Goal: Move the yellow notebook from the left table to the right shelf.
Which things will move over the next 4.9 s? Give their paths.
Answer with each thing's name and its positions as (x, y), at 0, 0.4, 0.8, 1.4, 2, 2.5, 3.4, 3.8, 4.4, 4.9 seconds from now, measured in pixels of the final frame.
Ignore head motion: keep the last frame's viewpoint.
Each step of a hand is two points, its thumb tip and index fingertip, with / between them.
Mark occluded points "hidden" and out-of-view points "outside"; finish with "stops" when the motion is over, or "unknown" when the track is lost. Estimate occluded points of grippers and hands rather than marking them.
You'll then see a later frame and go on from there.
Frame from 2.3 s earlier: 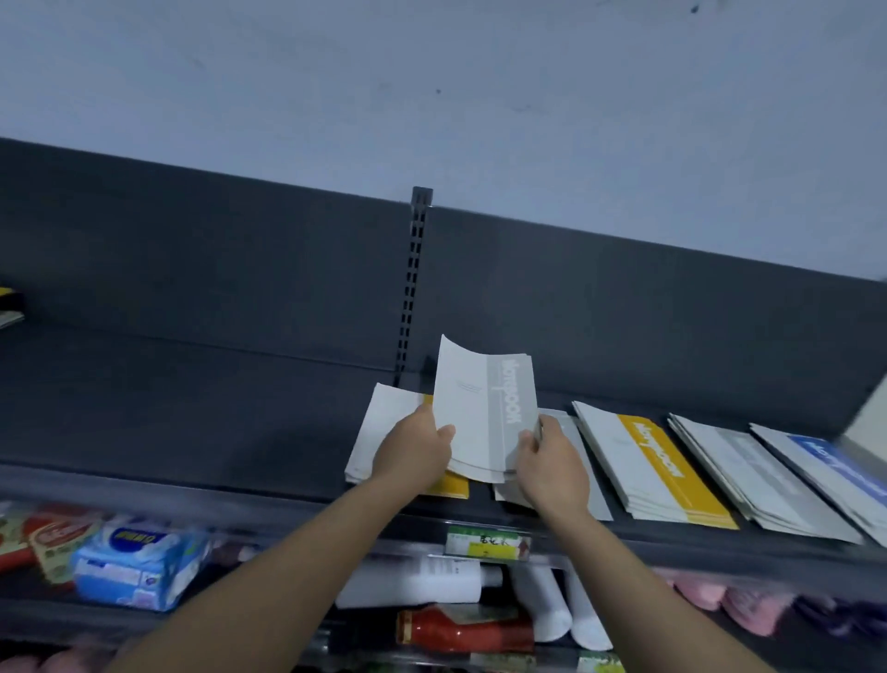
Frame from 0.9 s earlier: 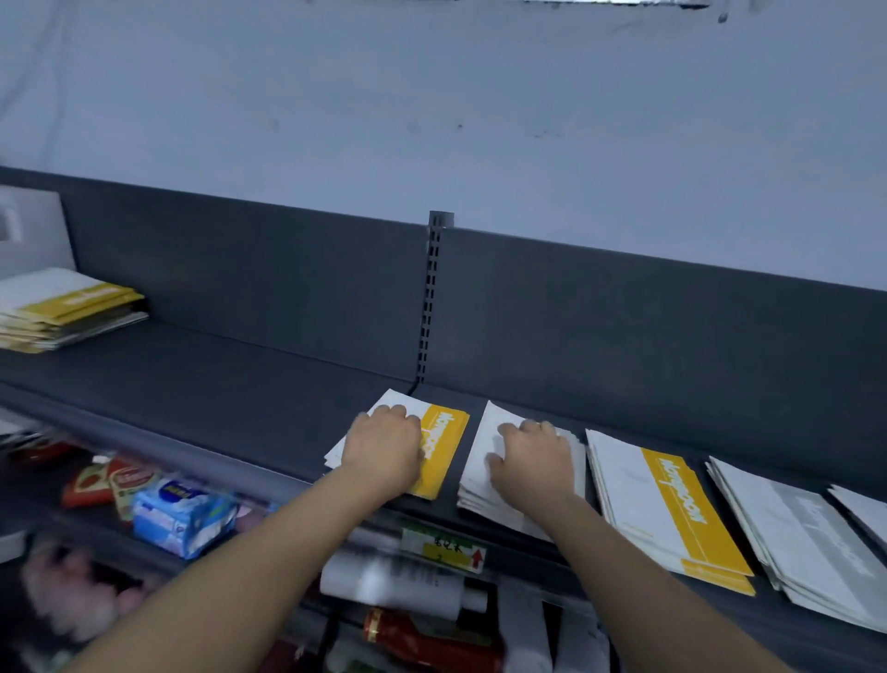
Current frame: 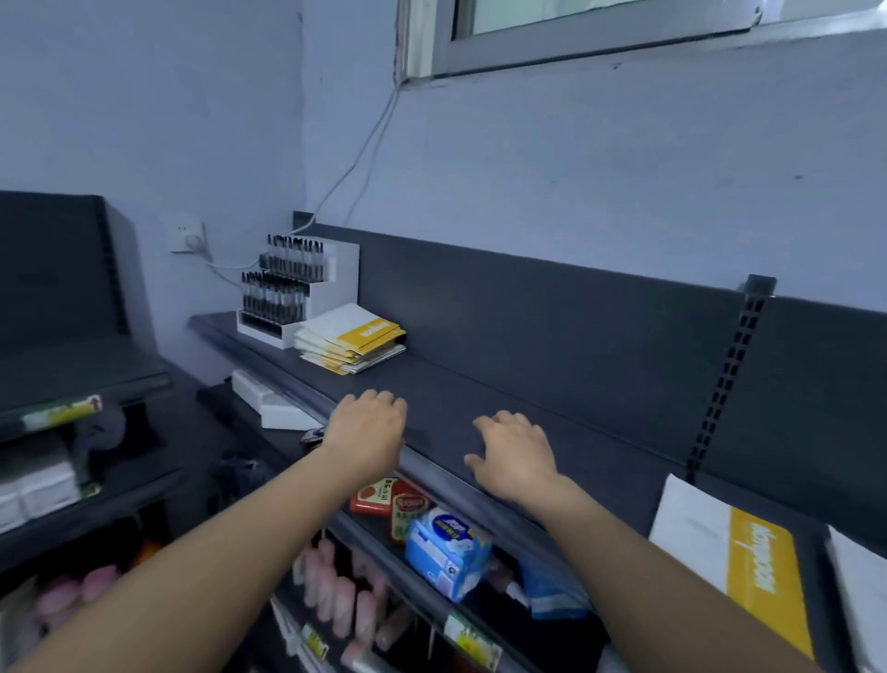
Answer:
yellow and white notebooks: (352, 327) (352, 327) (352, 327) (352, 327) (349, 318) (338, 317) (343, 329) (363, 338) (425, 376) (565, 430)
left hand: (403, 425)/(401, 404) (328, 395)/(328, 382) (315, 363)/(310, 350) (323, 331)/(317, 324) (322, 318)/(318, 315) (318, 322)/(306, 315) (321, 334)/(314, 332) (335, 346)/(332, 343) (390, 380)/(393, 383) (518, 432)/(519, 434)
right hand: (465, 450)/(476, 422) (387, 414)/(402, 392) (362, 378)/(375, 361) (350, 351)/(364, 350) (326, 345)/(358, 332) (326, 347)/(351, 320) (354, 347)/(365, 347) (387, 354)/(389, 355) (454, 398)/(460, 390) (609, 461)/(614, 458)

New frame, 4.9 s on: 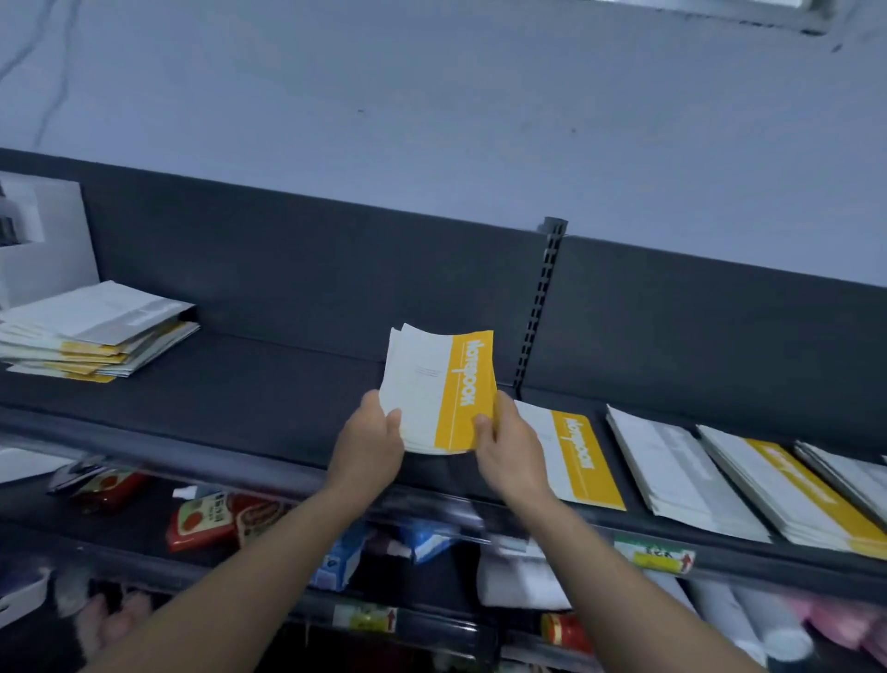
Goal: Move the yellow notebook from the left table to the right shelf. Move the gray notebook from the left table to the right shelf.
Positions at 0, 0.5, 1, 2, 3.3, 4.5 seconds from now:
yellow and white notebooks: (438, 390) (542, 422) (557, 446) (536, 432) stops
left hand: (390, 404)/(388, 405) (504, 429)/(496, 435) (527, 443)/(511, 441) (408, 418)/(395, 396) (22, 353)/(20, 337) (22, 312)/outside
right hand: (481, 409)/(483, 404) (590, 441)/(590, 441) (611, 469)/(611, 462) (473, 429)/(478, 405) (119, 364)/(140, 343) (37, 358)/(81, 311)

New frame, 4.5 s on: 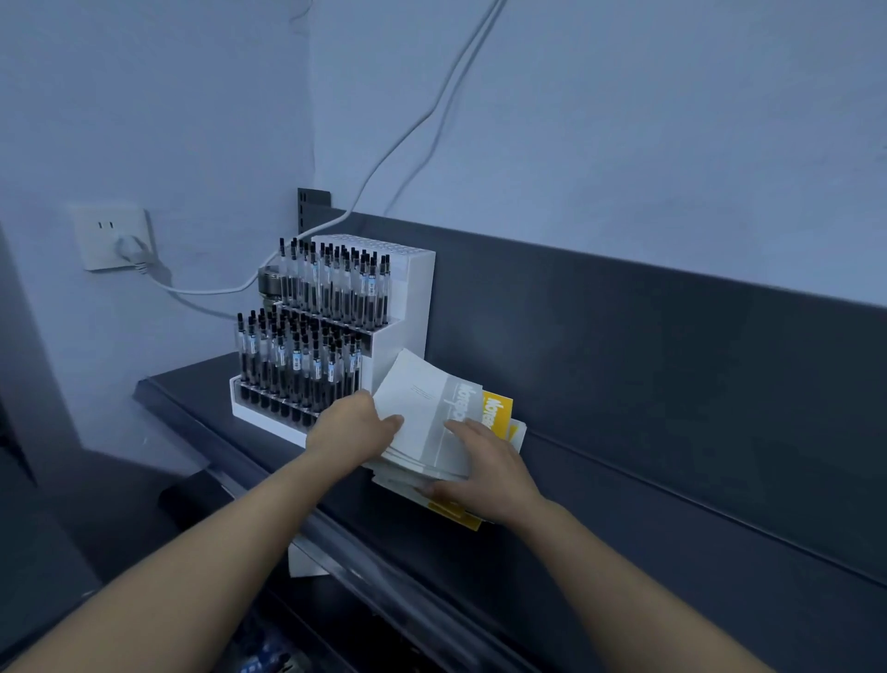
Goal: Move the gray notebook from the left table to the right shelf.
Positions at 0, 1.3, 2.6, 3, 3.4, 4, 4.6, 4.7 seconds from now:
gray and white notebooks: (430, 412) (653, 531) hidden hidden hidden hidden hidden hidden
left hand: (398, 414)/(370, 412) (552, 512)/(554, 499) outside unknown
right hand: (418, 486)/(447, 416) (693, 588)/(701, 526) unknown

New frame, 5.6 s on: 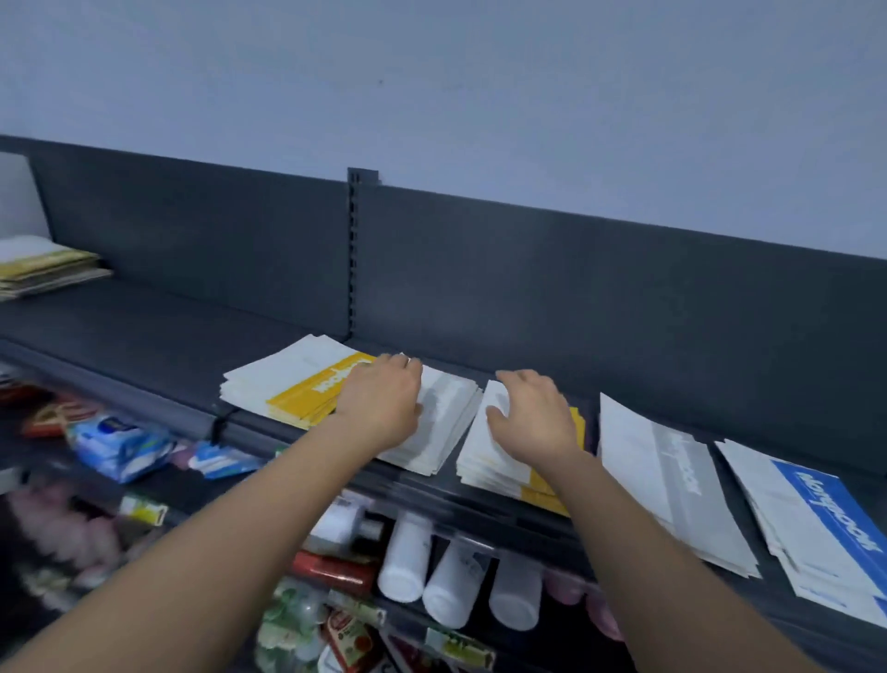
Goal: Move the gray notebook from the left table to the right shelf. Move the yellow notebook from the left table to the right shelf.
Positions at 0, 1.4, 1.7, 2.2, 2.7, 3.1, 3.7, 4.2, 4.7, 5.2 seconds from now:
yellow and white notebooks: (39, 255) (39, 255) (39, 255) (39, 255) (36, 267) (26, 267) outside outside (10, 293) (111, 321)
left hand: (423, 394)/(414, 365) outside outside outside outside outside outside outside outside outside
right hand: (493, 400)/(500, 369) (7, 335)/(33, 310) outside/(8, 296) outside/(10, 276) outside outside outside outside outside (26, 328)/(50, 312)

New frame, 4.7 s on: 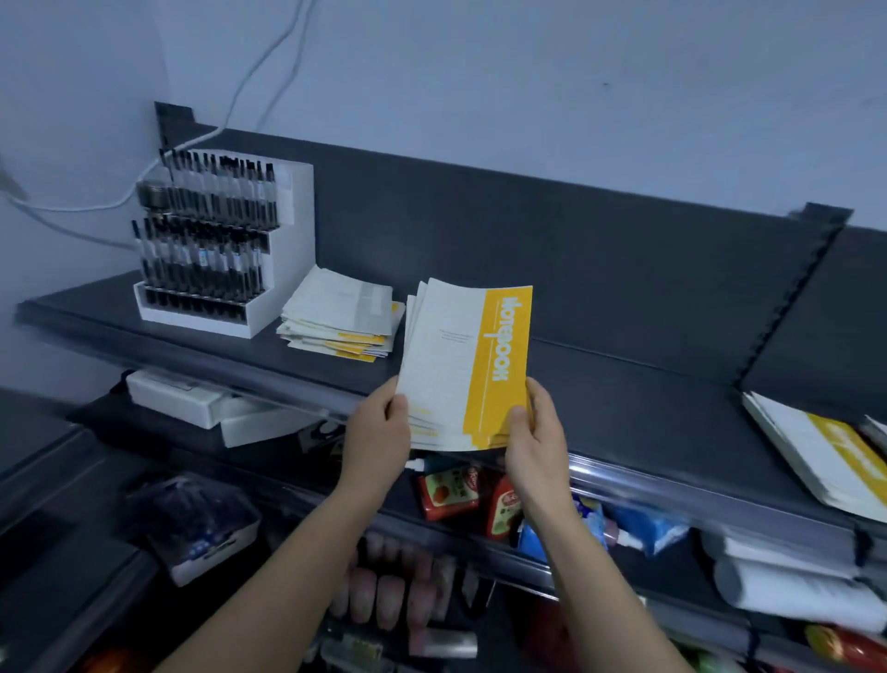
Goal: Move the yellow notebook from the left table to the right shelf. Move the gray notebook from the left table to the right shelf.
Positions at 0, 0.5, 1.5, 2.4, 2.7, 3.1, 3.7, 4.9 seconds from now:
yellow and white notebooks: (466, 365) (658, 408) (862, 424) (796, 449) (822, 453) stops
left hand: (399, 389)/(433, 380) (617, 439)/(647, 419) (847, 440)/(866, 438) (817, 441)/(786, 452) (721, 425)/(700, 393) (568, 407)/(556, 378) (376, 379)/(371, 348) (308, 297)/(292, 300)
right hand: (521, 405)/(515, 373) (750, 459)/(735, 429) outside outside (807, 436)/(805, 406) (656, 411)/(648, 366) (463, 382)/(465, 344) (332, 327)/(354, 318)

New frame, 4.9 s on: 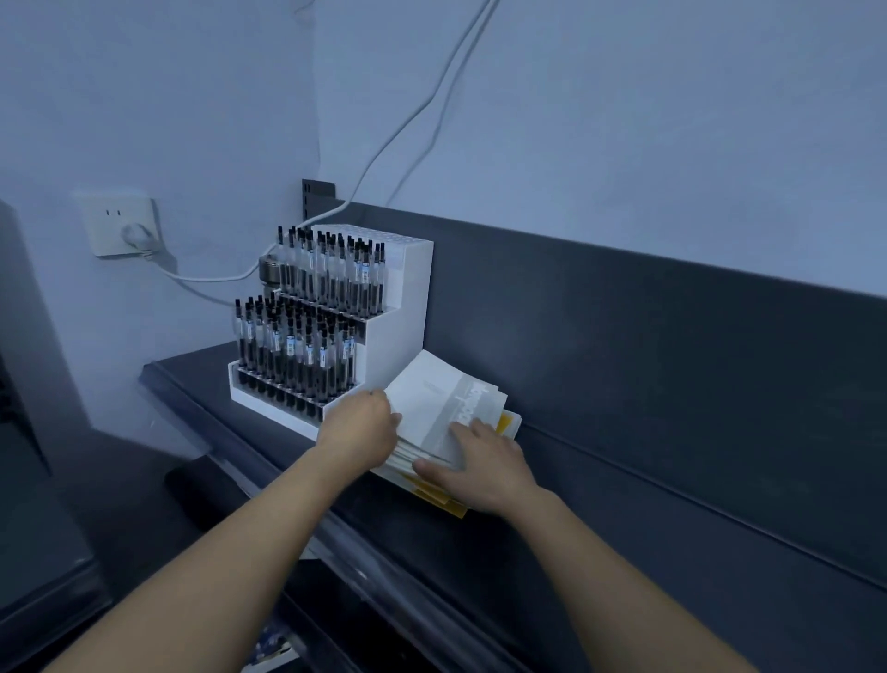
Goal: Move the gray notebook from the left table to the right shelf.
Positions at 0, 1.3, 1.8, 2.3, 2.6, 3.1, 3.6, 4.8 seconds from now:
gray and white notebooks: (443, 402) (399, 422) (402, 422) (426, 429) (483, 459) (723, 617) outside hidden
left hand: (396, 407)/(378, 406) (350, 415)/(338, 418) (355, 414)/(334, 418) (363, 413)/(373, 403) (402, 449)/(406, 475) (610, 615)/(616, 585) outside unknown
right hand: (414, 459)/(449, 439) (403, 487)/(451, 430) (410, 479)/(454, 448) (472, 471)/(461, 474) (535, 520)/(530, 488) outside/(799, 668) outside unknown

